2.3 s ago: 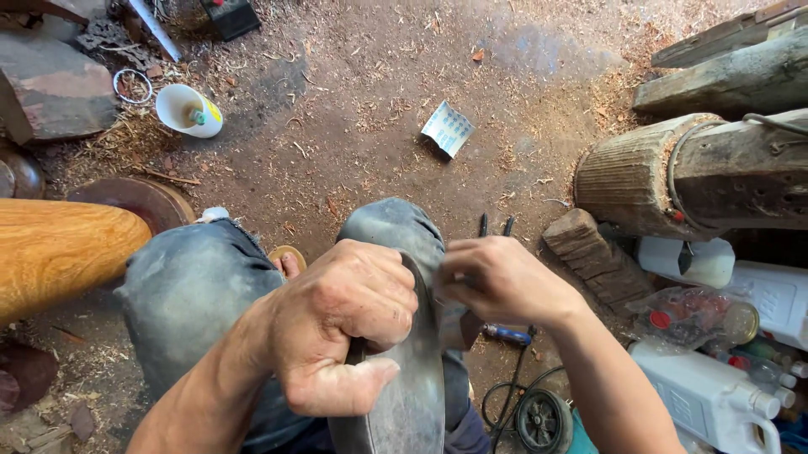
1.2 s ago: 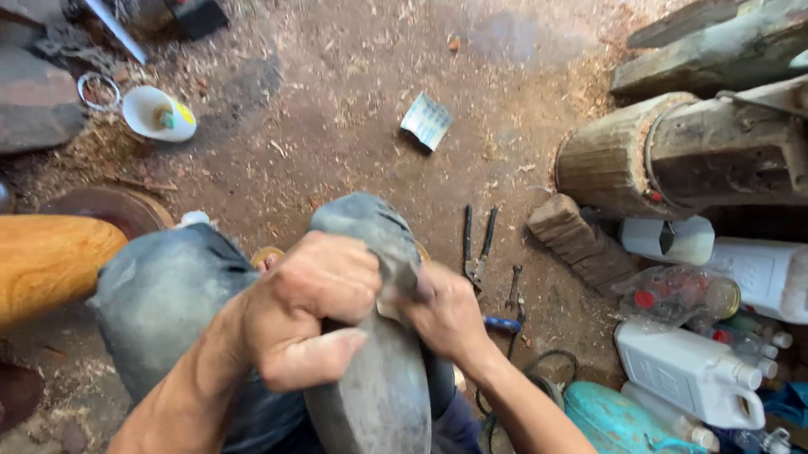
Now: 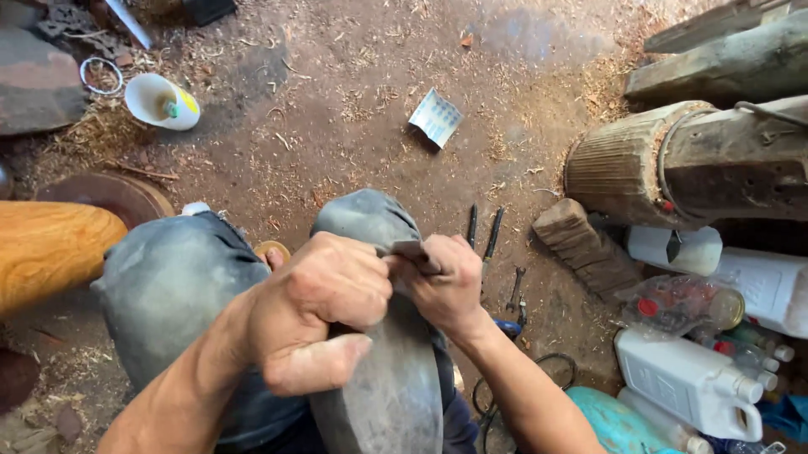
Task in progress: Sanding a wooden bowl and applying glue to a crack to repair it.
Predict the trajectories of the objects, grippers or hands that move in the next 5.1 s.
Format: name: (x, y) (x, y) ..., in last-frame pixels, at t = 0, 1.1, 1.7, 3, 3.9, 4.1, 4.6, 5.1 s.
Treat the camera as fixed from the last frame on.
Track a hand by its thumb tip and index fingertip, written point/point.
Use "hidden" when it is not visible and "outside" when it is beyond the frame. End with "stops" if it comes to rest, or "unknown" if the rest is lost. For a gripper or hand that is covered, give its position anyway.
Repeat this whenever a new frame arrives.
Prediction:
dark wooden bowl: (383, 375) (372, 353) (379, 360) (379, 366) (382, 360) (371, 349) (401, 345) (406, 353)
folded brown sandpaper: (414, 259) (412, 299) (406, 273) (421, 292) (404, 258) (419, 309) (405, 277) (426, 322)
left hand: (367, 345)/(326, 327) (360, 337)/(319, 318) (366, 329)/(321, 315) (366, 342)/(324, 330) (367, 339)/(324, 325) (355, 329)/(314, 314) (383, 383)/(343, 372) (411, 395)/(366, 399)
right hand: (385, 261)/(403, 260) (394, 303)/(431, 314) (389, 272)/(407, 287) (406, 282)/(414, 282) (379, 257)/(393, 262) (398, 311)/(425, 316) (383, 278)/(410, 289) (407, 318)/(423, 328)

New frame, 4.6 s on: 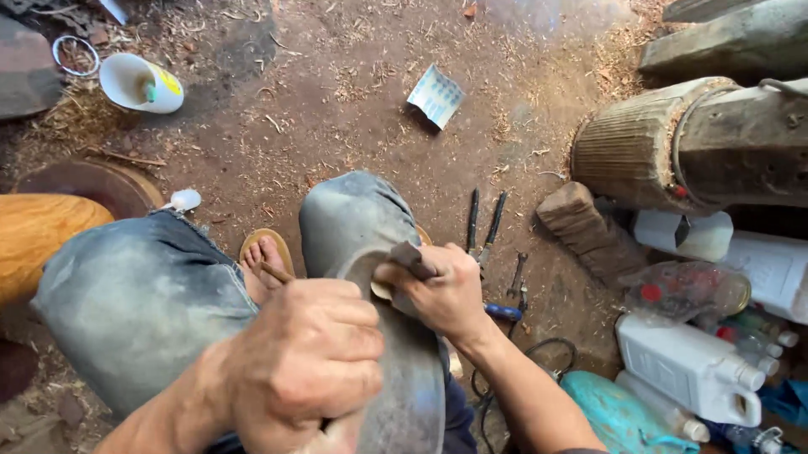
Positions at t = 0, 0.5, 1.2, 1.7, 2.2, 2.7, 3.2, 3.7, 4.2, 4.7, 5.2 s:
dark wooden bowl: (391, 359) (399, 364) (401, 369) (371, 365) (377, 363) (383, 359) (363, 360) (371, 363) (369, 348) (354, 378) (374, 360)
folded brown sandpaper: (401, 271) (424, 317) (406, 268) (413, 296) (373, 242) (384, 251) (401, 261) (388, 219) (423, 277) (394, 216) (398, 222)
left hand: (371, 404)/(329, 389) (403, 412)/(357, 413) (413, 427)/(365, 420) (377, 419)/(311, 409) (348, 409)/(303, 399) (342, 383)/(300, 389) (331, 374)/(289, 366) (338, 384)/(296, 376) (347, 423)/(317, 404) (329, 443)/(274, 401) (355, 446)/(298, 425)
right hand: (378, 272)/(407, 283) (404, 313)/(421, 322) (385, 266)/(399, 266) (399, 291)/(433, 311) (361, 235)/(397, 255) (368, 253)/(406, 261) (386, 254)/(426, 272) (366, 221)/(385, 226) (401, 285)/(436, 298) (363, 221)/(383, 219) (378, 227)/(387, 215)

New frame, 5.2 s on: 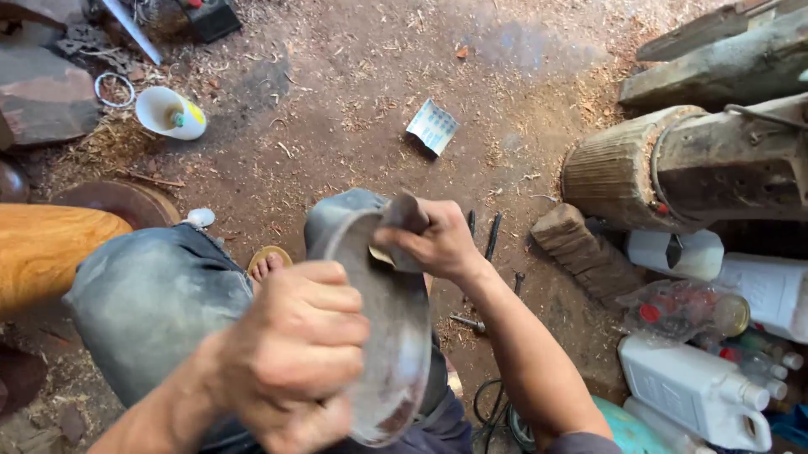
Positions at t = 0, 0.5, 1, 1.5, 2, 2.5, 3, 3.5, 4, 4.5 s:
dark wooden bowl: (375, 325) (302, 291) (311, 306) (340, 308) (341, 322) (365, 310) (374, 332) (320, 322) (320, 347) (335, 345)
folded brown sandpaper: (399, 232) (368, 200) (383, 251) (408, 188) (402, 203) (401, 205) (371, 215) (374, 273) (348, 212) (372, 216)
left hand: (358, 396)/(308, 380) (292, 214)/(332, 175) (322, 231)/(344, 195) (348, 211)/(357, 206) (349, 218)/(348, 215) (378, 322)/(389, 231) (363, 368)/(302, 343) (304, 318)/(249, 314) (309, 316)/(260, 304) (328, 332)/(279, 328)
right hand: (380, 236)/(389, 226) (351, 192)/(368, 198) (368, 262)/(400, 273) (396, 169)/(423, 205) (388, 203)/(400, 204) (397, 208)/(404, 219) (355, 218)/(386, 226) (357, 279)/(410, 284) (345, 206)/(385, 215) (360, 217)/(386, 236)

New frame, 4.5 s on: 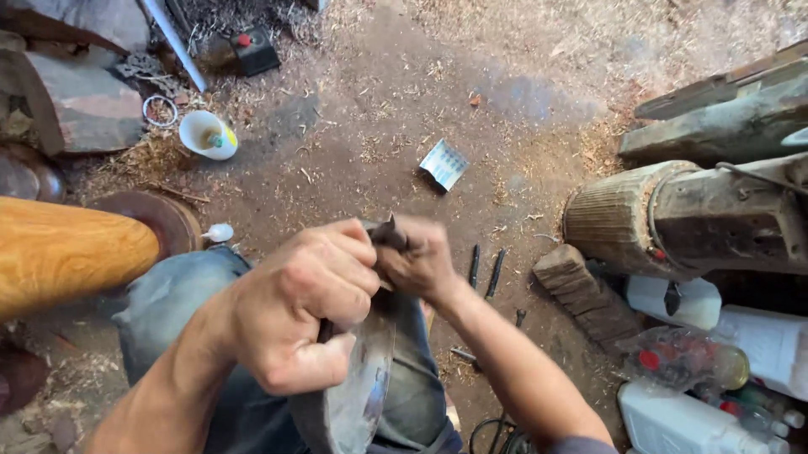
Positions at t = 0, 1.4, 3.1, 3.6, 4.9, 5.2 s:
dark wooden bowl: (359, 347) (370, 363) hidden (386, 380) (388, 381) (386, 374)
folded brown sandpaper: (388, 240) (384, 285) (410, 361) (402, 320) (408, 302) (422, 337)
left hand: (352, 334)/(311, 326) (382, 448)/(333, 443) unknown
right hand: (377, 239)/(399, 258) (374, 297)/(402, 307) (397, 366)/(433, 385) (387, 320)/(423, 338) (396, 313)/(426, 328) (415, 345)/(430, 346)

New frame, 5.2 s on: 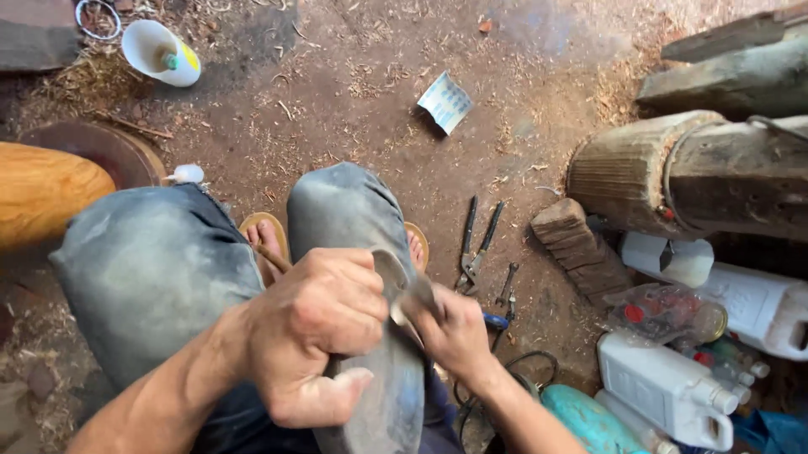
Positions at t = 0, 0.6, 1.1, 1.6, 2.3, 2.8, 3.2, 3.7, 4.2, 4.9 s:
dark wooden bowl: (380, 366) (392, 379) (389, 382) (386, 377) (384, 365) (393, 371) (411, 375) (405, 381) (418, 376) (408, 379)
folded brown sandpaper: (415, 300) (408, 297) (414, 328) (416, 337) (399, 330) (407, 313) (411, 310) (410, 316) (404, 288) (411, 342)
left hand: (367, 379)/(321, 352) (375, 401)/(327, 370) (374, 404)/(326, 374) (366, 394)/(320, 367) (373, 399)/(332, 380) (390, 405)/(369, 398) (391, 402)/(371, 381) (385, 404)/(358, 381) (398, 402)/(368, 383) (389, 412)/(360, 392)
right hand: (408, 309)/(423, 310) (401, 308)/(418, 320) (406, 316)/(418, 330) (406, 322)/(415, 331) (393, 324)/(416, 335) (404, 308)/(427, 324) (400, 312)/(425, 331) (399, 306)/(407, 293) (394, 295)/(404, 307) (398, 331)/(418, 344)

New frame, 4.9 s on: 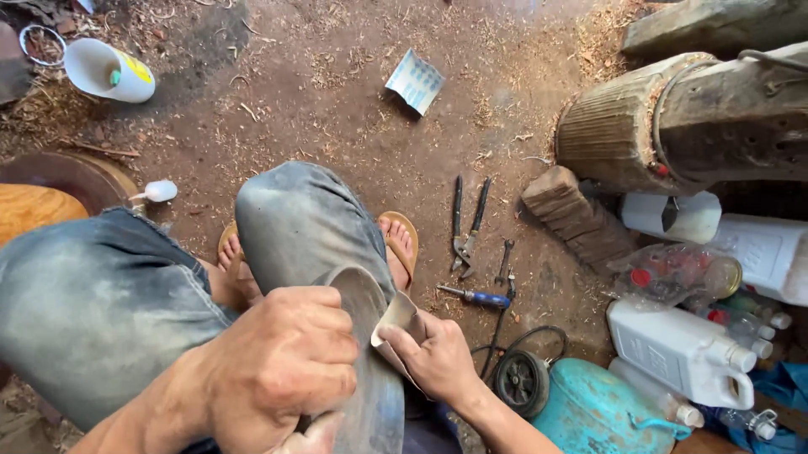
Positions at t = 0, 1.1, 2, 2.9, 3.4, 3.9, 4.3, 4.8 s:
dark wooden bowl: (364, 376) (368, 383) (338, 367) (351, 371) (351, 373) (357, 371) (345, 372) (300, 352)
folded brown sandpaper: (396, 328) (386, 297) (377, 296) (387, 311) (376, 305) (371, 272) (472, 231) (371, 311)
left hand: (345, 413)/(308, 396) (343, 419)/(303, 401) (315, 396)/(277, 377) (336, 399)/(296, 386) (334, 402)/(293, 392) (345, 419)/(299, 399) (321, 416)/(273, 410) (336, 412)/(286, 421)
right hand: (381, 318)/(405, 328) (376, 293)/(382, 289) (372, 289)/(393, 300) (371, 300)/(387, 315) (367, 297)/(391, 314) (361, 280)/(389, 297) (429, 234)/(419, 233) (353, 307)/(389, 316)

